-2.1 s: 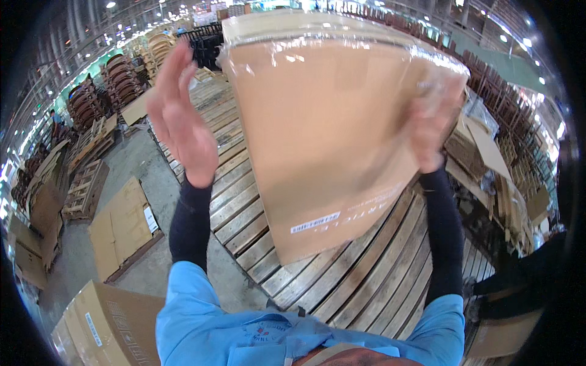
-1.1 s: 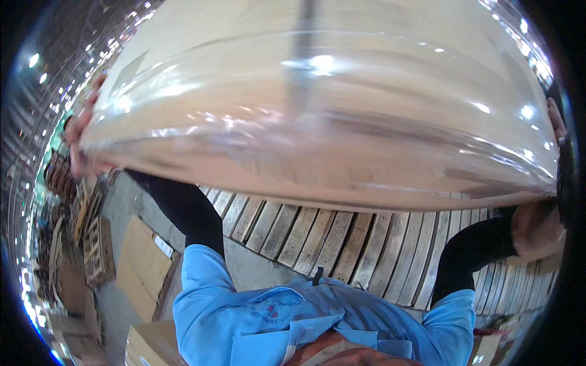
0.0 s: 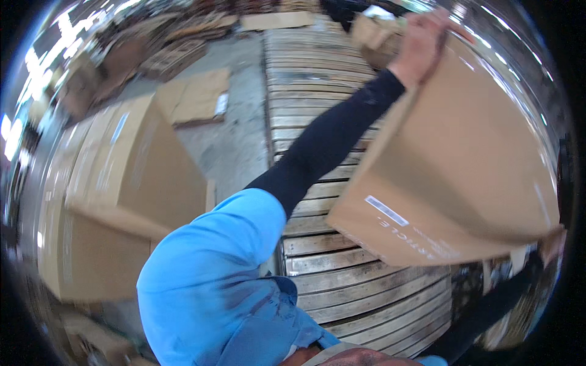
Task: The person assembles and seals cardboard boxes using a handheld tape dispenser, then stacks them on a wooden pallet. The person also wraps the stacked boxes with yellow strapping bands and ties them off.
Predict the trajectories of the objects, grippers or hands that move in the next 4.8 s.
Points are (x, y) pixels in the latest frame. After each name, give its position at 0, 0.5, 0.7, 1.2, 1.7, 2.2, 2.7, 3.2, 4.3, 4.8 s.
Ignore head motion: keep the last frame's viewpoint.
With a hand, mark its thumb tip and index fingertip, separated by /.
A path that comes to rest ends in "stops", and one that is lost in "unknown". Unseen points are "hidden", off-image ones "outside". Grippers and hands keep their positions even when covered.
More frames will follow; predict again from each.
large brown cardboard box: (453, 160) (440, 273) (333, 324) (266, 318) (238, 293) (222, 296) (195, 302) (138, 338) (130, 328) (117, 309)
left hand: (444, 33)/(448, 29) (207, 299)/(288, 257) (139, 236)/(152, 207) (155, 238)/(173, 231) (149, 315)/(155, 304) (157, 323)/(163, 318) (191, 319)/(188, 315) (117, 361)/(116, 351) (100, 334)/(101, 331) (103, 343)/(101, 338)

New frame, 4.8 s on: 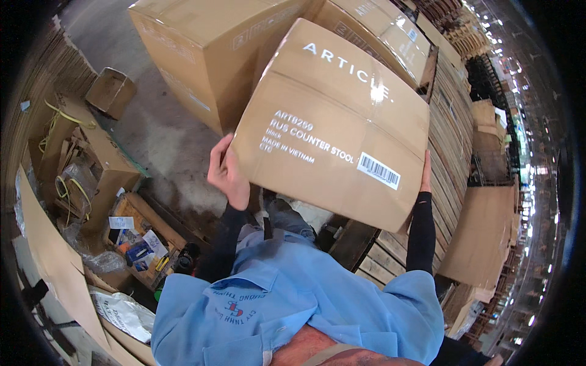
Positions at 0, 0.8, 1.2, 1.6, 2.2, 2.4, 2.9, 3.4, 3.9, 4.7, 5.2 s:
large brown cardboard box: (334, 126) (328, 119) (324, 107) (326, 97) (318, 105) (315, 101) (314, 105) (318, 65) (326, 69) stops
left hand: (230, 147)/(229, 137) (223, 100)/(224, 98) (224, 86)/(207, 75) (237, 69)/(199, 65) (254, 69)/(218, 62) (267, 72)/(239, 63) (265, 76)/(254, 78) (237, 100)/(217, 72) (132, 86)/(133, 85) (117, 72)/(120, 72) (112, 73)/(114, 73)
right hand: (428, 151)/(411, 146) (406, 206)/(390, 199) (402, 212)/(388, 205) (407, 200)/(393, 197) (428, 161)/(414, 162) (429, 139)/(414, 141) (416, 135)/(427, 136) (304, 35)/(325, 29) (287, 17)/(307, 12) (304, 33)/(330, 39) outside

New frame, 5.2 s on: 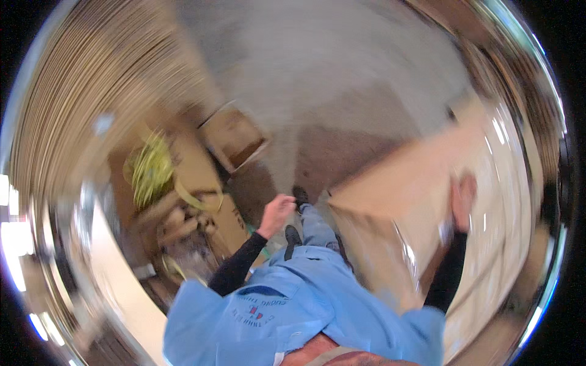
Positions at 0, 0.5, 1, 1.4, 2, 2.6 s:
yellow strapping band: hidden (173, 186) (189, 177) (143, 155) (126, 130) (160, 120)
left hand: (293, 205)/(293, 201) (235, 201)/(231, 201) (210, 195)/(207, 204) (177, 140)/(188, 141) (124, 187)/(119, 176) (106, 142)/(109, 133)
right hand: (452, 182)/(467, 173) (303, 103)/(305, 92) (221, 207)/(217, 198) (154, 137)/(161, 153) outside outside

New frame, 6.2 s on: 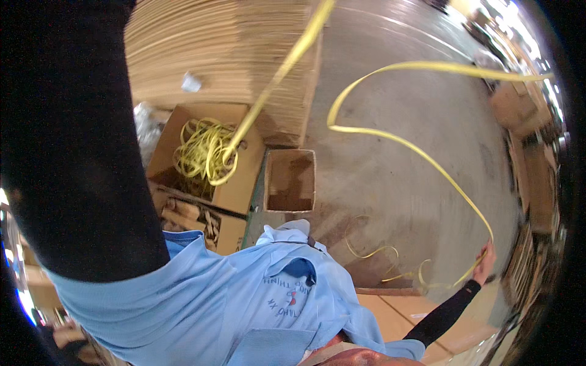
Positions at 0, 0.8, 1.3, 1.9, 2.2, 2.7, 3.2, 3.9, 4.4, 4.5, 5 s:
yellow strapping band: (394, 67) (550, 122) (474, 173) (486, 192) (508, 293) hidden hidden hidden outside outside outside

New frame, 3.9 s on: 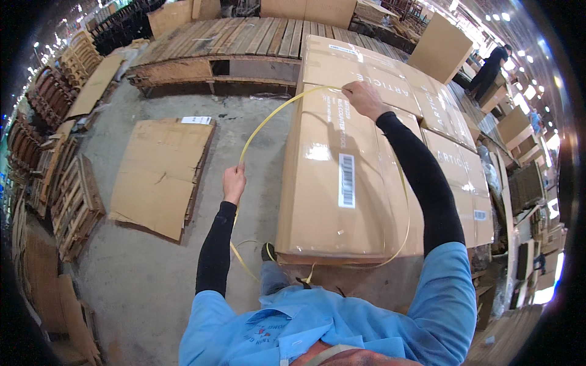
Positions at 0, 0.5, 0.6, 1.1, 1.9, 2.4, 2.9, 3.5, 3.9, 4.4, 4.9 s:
yellow strapping band: (275, 112) (279, 115) (284, 114) (370, 117) (446, 215) (394, 295) (479, 186) (478, 192) (486, 181) (477, 154) (468, 123)
left hand: (243, 162)/(243, 177) (259, 171)/(258, 180) (267, 170)/(265, 178) (260, 245)/(254, 252) (291, 256)/(292, 265) (312, 262)/(314, 267) (348, 283)/(352, 291) (450, 264)/(446, 267) (471, 240)/(469, 244) (473, 210)/(471, 211) (467, 147)/(466, 149)
right hand: (345, 91)/(345, 94) (324, 88)/(326, 89) (335, 91)/(338, 91) (438, 201)/(436, 196) (481, 295)/(483, 288) (511, 240)/(515, 232) (490, 197)/(487, 191) (493, 211)/(488, 208) (495, 190)/(491, 186) (491, 167)/(487, 167) (476, 128)/(472, 131)

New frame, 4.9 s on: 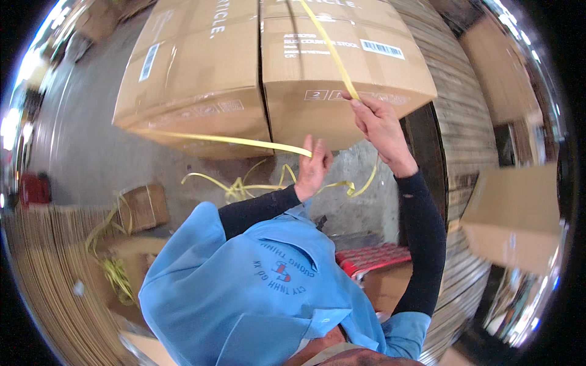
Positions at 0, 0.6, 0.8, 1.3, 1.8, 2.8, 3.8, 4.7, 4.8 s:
yellow strapping band: (325, 41) (345, 59) (354, 42) (383, 37) (371, 6) outside (316, 111) (420, 51) (418, 50)
left hand: (318, 139)/(318, 148) (387, 145)/(386, 136) (382, 139)/(376, 131) (390, 140)/(390, 145) (380, 131)/(382, 131) (382, 128)/(380, 127) (356, 142)/(350, 141) (406, 110)/(399, 119) (418, 113)/(413, 118)
right hand: (351, 103)/(341, 99) (393, 121)/(387, 120) (395, 121)/(388, 122) (381, 25)/(377, 26) outside outside (382, 16)/(377, 14) (417, 83)/(405, 76) (413, 84)/(402, 74)

